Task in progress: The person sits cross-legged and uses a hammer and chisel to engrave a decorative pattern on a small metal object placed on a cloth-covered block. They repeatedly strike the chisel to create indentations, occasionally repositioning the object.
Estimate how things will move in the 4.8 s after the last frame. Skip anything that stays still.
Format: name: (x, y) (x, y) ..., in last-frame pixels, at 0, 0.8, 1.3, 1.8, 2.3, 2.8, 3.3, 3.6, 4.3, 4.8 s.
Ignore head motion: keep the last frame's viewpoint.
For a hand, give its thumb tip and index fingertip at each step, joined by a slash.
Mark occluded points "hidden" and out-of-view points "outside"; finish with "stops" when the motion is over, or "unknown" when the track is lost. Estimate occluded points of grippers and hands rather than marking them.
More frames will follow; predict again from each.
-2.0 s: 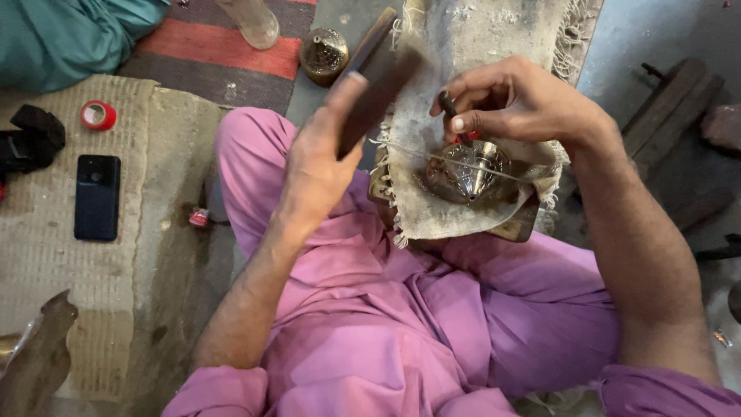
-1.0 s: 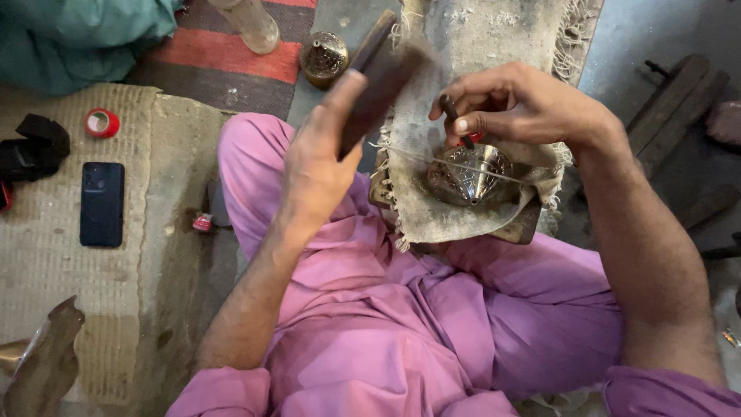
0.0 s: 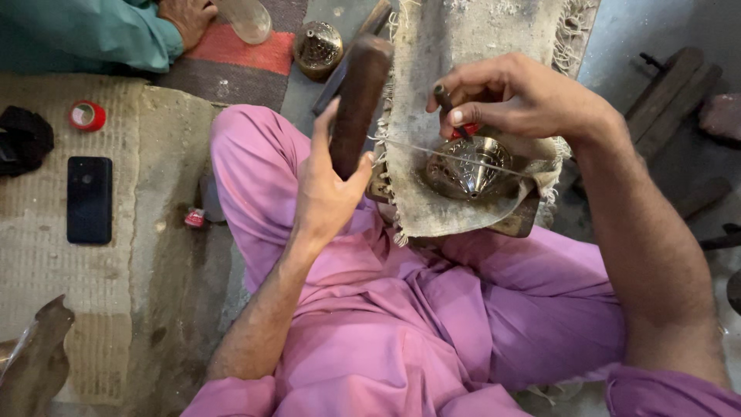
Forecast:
dark wooden mallet stick: (354, 122) (340, 113) (346, 126) (335, 137) (335, 137) (335, 137) (331, 143) (334, 155) (316, 158) (310, 143)
small metal chisel with red tape: (453, 114) (466, 88) (529, 97) (587, 110) (532, 164) (555, 172) (593, 146) (469, 124) (414, 146) (406, 144)
engraved conical brass piece: (469, 166) (469, 166) (469, 166) (471, 158) (469, 159) (459, 164) (409, 204) stops
left hand: (370, 156)/(340, 96) (350, 151)/(328, 85) (347, 113)/(352, 97) (473, 201)/(476, 124) (468, 187)/(471, 125) (473, 191)/(441, 136) (343, 161)/(323, 127) (337, 187)/(321, 156) (325, 195)/(301, 161) (307, 173)/(294, 123)
right hand: (451, 120)/(431, 106) (475, 90)/(474, 84) (507, 89)/(528, 81) (555, 91)/(573, 93) (508, 156)/(518, 149) (532, 162)/(537, 156) (590, 154)/(594, 138) (470, 132)/(472, 109) (409, 153)/(409, 135) (402, 155)/(403, 138)

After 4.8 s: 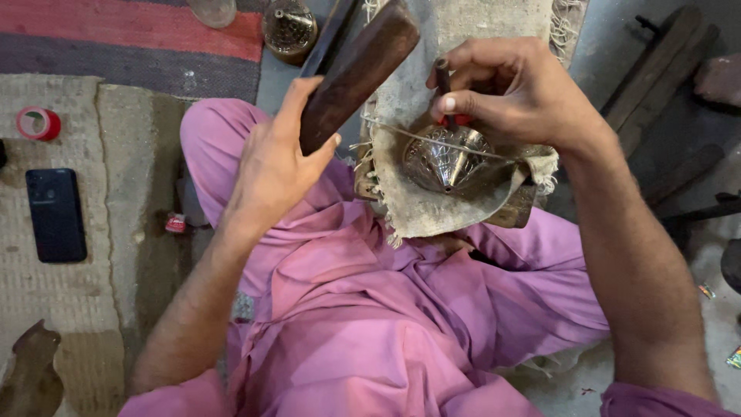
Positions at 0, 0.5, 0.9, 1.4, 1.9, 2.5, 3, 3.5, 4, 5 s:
dark wooden mallet stick: (337, 102) (342, 96) (341, 89) (347, 77) (358, 83) (361, 73) (363, 79) (343, 85) (345, 87) (336, 103)
small metal chisel with red tape: (446, 94) (445, 93) (447, 90) (451, 89) (457, 93) (463, 94) (462, 90) (453, 97) (447, 98) (511, 106)
left hand: (334, 136)/(319, 80) (328, 129)/(330, 48) (329, 119)/(329, 37) (332, 112)/(339, 37) (342, 112)/(349, 37) (346, 110)/(354, 35) (368, 121)/(342, 51) (359, 135)/(322, 69) (338, 142)/(335, 65) (343, 135)/(338, 68)
right hand: (442, 106)/(441, 87) (442, 103)/(441, 79) (442, 102)/(439, 81) (449, 101)/(441, 82) (454, 103)/(449, 89) (461, 103)/(453, 92) (461, 99)/(451, 84) (452, 105)/(436, 93) (449, 109)/(436, 93) (495, 106)/(521, 88)

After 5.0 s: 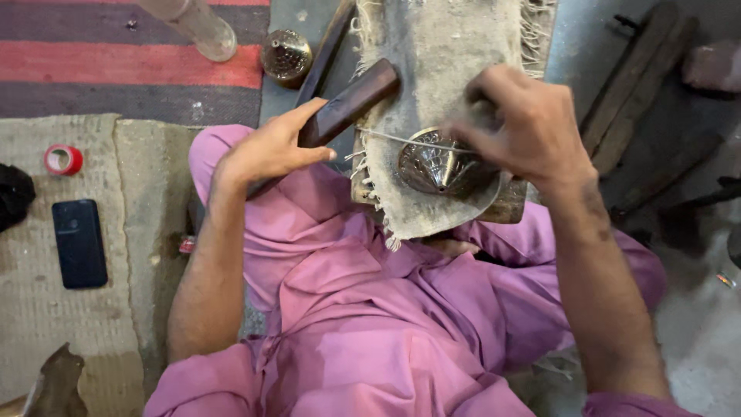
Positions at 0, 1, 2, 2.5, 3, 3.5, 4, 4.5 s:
dark wooden mallet stick: (326, 124) (318, 128) (320, 114) (330, 143) (335, 142) (317, 120) (320, 107) (317, 113)
small metal chisel with red tape: (484, 112) (515, 166) (584, 97) (425, 87) (420, 90) (416, 96) stops
engraved conical brass piece: (440, 162) (446, 148) (434, 158) stops
left hand: (335, 152)/(327, 92) (463, 177)/(426, 104) (340, 120)/(306, 81) (348, 184)/(322, 158) (348, 182)/(323, 153) (327, 161)/(297, 120) (322, 142)/(305, 79) (317, 136)/(296, 70)
right hand: (470, 114)/(491, 95) (499, 147)/(506, 157) (574, 110)/(578, 84) (416, 100)/(414, 75) (416, 97)/(412, 74) (413, 105)/(408, 80) (409, 107)/(411, 90) (410, 110)/(410, 90)

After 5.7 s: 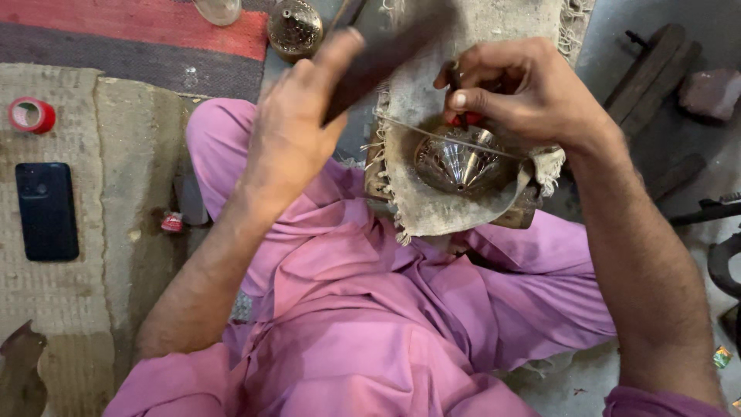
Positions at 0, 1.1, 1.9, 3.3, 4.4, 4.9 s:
dark wooden mallet stick: (353, 83) (351, 91) (345, 114) (349, 95) (345, 78) (344, 55)
small metal chisel with red tape: (457, 96) (454, 92) (473, 94) (453, 100) stops
left hand: (342, 106)/(348, 36) (345, 113)/(338, 41) (352, 158)/(327, 107) (331, 117)/(343, 40) (326, 107)/(352, 28) (328, 99)/(352, 20)
right hand: (454, 99)/(453, 94) (447, 97)/(452, 91) (468, 101)/(468, 83) (450, 104)/(452, 78) (453, 108)/(448, 82) (456, 107)/(446, 80)

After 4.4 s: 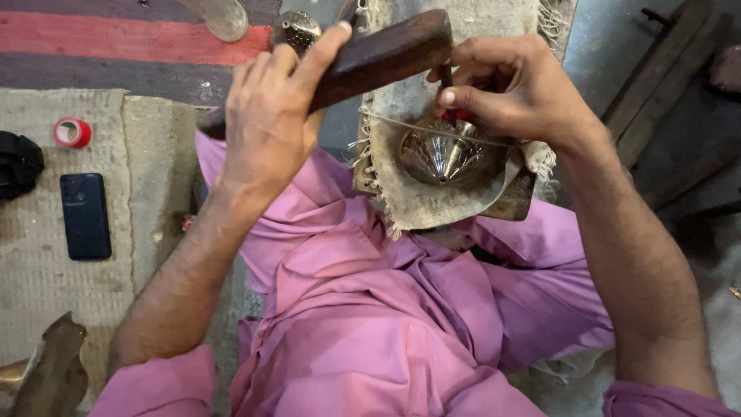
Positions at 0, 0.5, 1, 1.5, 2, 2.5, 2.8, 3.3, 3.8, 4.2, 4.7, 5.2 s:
dark wooden mallet stick: (336, 75) (333, 55) (342, 70) (329, 59) (330, 82) (319, 82) (306, 97) (305, 125) (296, 117) (296, 117) (296, 117) (309, 117)
small metal chisel with red tape: (448, 90) (449, 90) (451, 84) (445, 87) (438, 93) (444, 80) (505, 72) (480, 78) (515, 154) (496, 156) (586, 120) (464, 67)
engraved conical brass piece: (441, 149) (441, 149) (441, 149) (441, 149) (441, 149) (441, 149) (441, 149) (441, 149) (464, 154) (432, 145) (412, 141) (412, 141)
left hand: (325, 105)/(338, 28) (325, 97)/(337, 20) (321, 91)/(343, 19) (337, 99)/(307, 20) (315, 111)/(321, 30) (306, 109)/(306, 33) (309, 139)/(297, 74) (378, 163)/(370, 75) (439, 163)/(496, 123) (450, 172)/(413, 103) (432, 170)/(385, 101) (309, 148)/(290, 123)
right hand: (447, 99)/(442, 73) (449, 97)/(438, 71) (450, 91)/(439, 69) (442, 93)/(442, 79) (436, 101)/(426, 82) (451, 81)/(455, 79) (484, 82)/(495, 65) (462, 88)/(496, 81) (506, 134)/(509, 127) (488, 131)/(496, 146) (579, 120)/(585, 114) (463, 78)/(458, 43)

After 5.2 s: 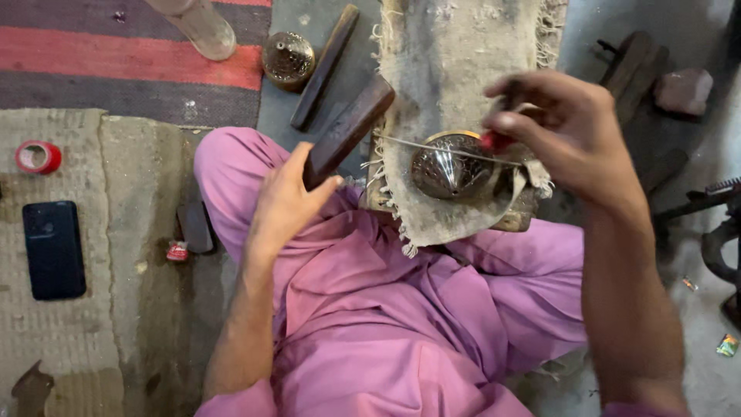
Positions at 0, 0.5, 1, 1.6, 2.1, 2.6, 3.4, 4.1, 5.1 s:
dark wooden mallet stick: (333, 148) (341, 150) (340, 135) (341, 130) (334, 114) (342, 129) (340, 125) (325, 115) (329, 112)
small metal chisel with red tape: (500, 114) (432, 118) (429, 122) (431, 123) (431, 124) (433, 126) (435, 125) (426, 127) (439, 132)
left hand: (337, 177)/(317, 154) (354, 180)/(329, 159) (341, 168)/(322, 120) (335, 161)/(327, 93) (332, 151)/(322, 89) (332, 150)/(329, 90) (326, 153)/(333, 87) (317, 159)/(324, 92) (342, 152)/(311, 89)
right hand: (500, 123)/(494, 93) (431, 125)/(422, 105) (426, 131)/(421, 105) (427, 133)/(426, 117) (428, 135)/(425, 120) (430, 138)/(427, 126) (433, 132)/(433, 127) (427, 137)/(421, 123) (435, 141)/(436, 128)

